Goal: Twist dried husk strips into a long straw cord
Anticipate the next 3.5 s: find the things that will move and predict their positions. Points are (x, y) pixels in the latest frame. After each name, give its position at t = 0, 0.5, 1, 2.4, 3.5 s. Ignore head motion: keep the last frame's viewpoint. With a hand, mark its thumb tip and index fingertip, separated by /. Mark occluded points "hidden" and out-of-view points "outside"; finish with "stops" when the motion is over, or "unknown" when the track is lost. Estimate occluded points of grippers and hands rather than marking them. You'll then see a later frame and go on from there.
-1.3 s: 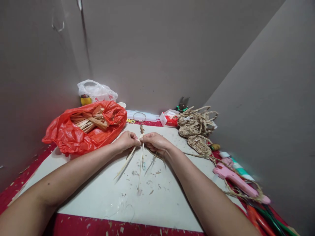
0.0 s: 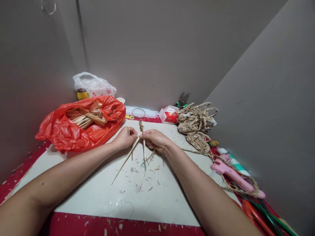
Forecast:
thin pale husk strip: (128, 157) (136, 125) hidden hidden hidden
left hand: (139, 136)/(138, 138) (139, 115)/(135, 116) (91, 118)/(99, 113) (142, 134)/(140, 137) (137, 136)/(139, 136)
right hand: (139, 137)/(146, 138) (139, 138)/(142, 141) (141, 140)/(144, 142) (139, 137)/(142, 144) (137, 135)/(146, 139)

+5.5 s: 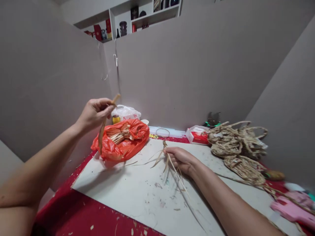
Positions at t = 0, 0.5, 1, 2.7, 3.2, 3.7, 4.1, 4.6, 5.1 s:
red plastic bag of husks: (122, 140) (122, 140) (125, 140) hidden (121, 131) (122, 130) (117, 133) stops
pair of wide brown husk strips: (105, 121) (121, 171) (121, 181) stops
left hand: (116, 111)/(116, 114) (126, 159)/(122, 161) (106, 142)/(104, 129) unknown

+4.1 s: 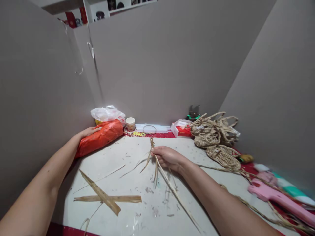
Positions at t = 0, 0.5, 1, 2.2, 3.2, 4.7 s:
left hand: (101, 128)/(101, 131) (102, 129)/(100, 119) (154, 151)/(155, 154) (153, 155)/(153, 159) (153, 154)/(153, 157) (155, 155)/(154, 160)
right hand: (151, 152)/(153, 155) (152, 152)/(155, 154) (153, 151)/(157, 153) (158, 157)/(161, 162) (157, 154)/(157, 156) (164, 167)/(158, 160)

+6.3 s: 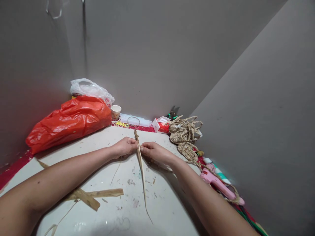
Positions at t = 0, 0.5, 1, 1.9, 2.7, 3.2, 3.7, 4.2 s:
right hand: (139, 150)/(142, 155) (137, 153)/(135, 157) (130, 159)/(128, 164) (138, 146)/(141, 151) (149, 143)/(147, 145) (138, 145)/(141, 147) (142, 148)/(143, 154) (141, 149)/(144, 153)

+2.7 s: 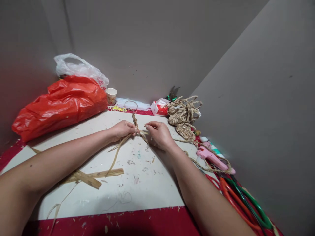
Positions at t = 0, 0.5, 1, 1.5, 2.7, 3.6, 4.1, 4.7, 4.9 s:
right hand: (147, 125)/(145, 127) (136, 127)/(139, 129) (140, 131)/(141, 136) (139, 131)/(142, 135) (135, 132)/(140, 134) (137, 132)/(139, 136) (139, 134)/(142, 137) (135, 135)/(134, 142) (134, 139)/(134, 146)

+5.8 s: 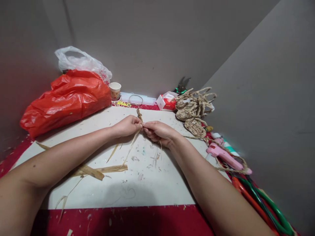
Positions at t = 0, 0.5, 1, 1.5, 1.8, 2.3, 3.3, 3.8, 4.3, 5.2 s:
left hand: (142, 129)/(143, 131) (144, 133)/(147, 134) (142, 124)/(142, 127) (143, 129)/(142, 134) (143, 129)/(141, 132) (145, 127)/(143, 129) (141, 132)/(137, 136) (148, 136)/(144, 140) (142, 129)/(144, 133) (142, 131)/(138, 133)
right hand: (141, 126)/(148, 131) (140, 126)/(148, 130) (143, 127)/(143, 128) (143, 131)/(143, 135) (148, 131)/(149, 136) (143, 143)/(148, 151) (141, 129)/(145, 133) (143, 130)/(149, 131) (144, 129)/(144, 134) (141, 144)/(146, 152)

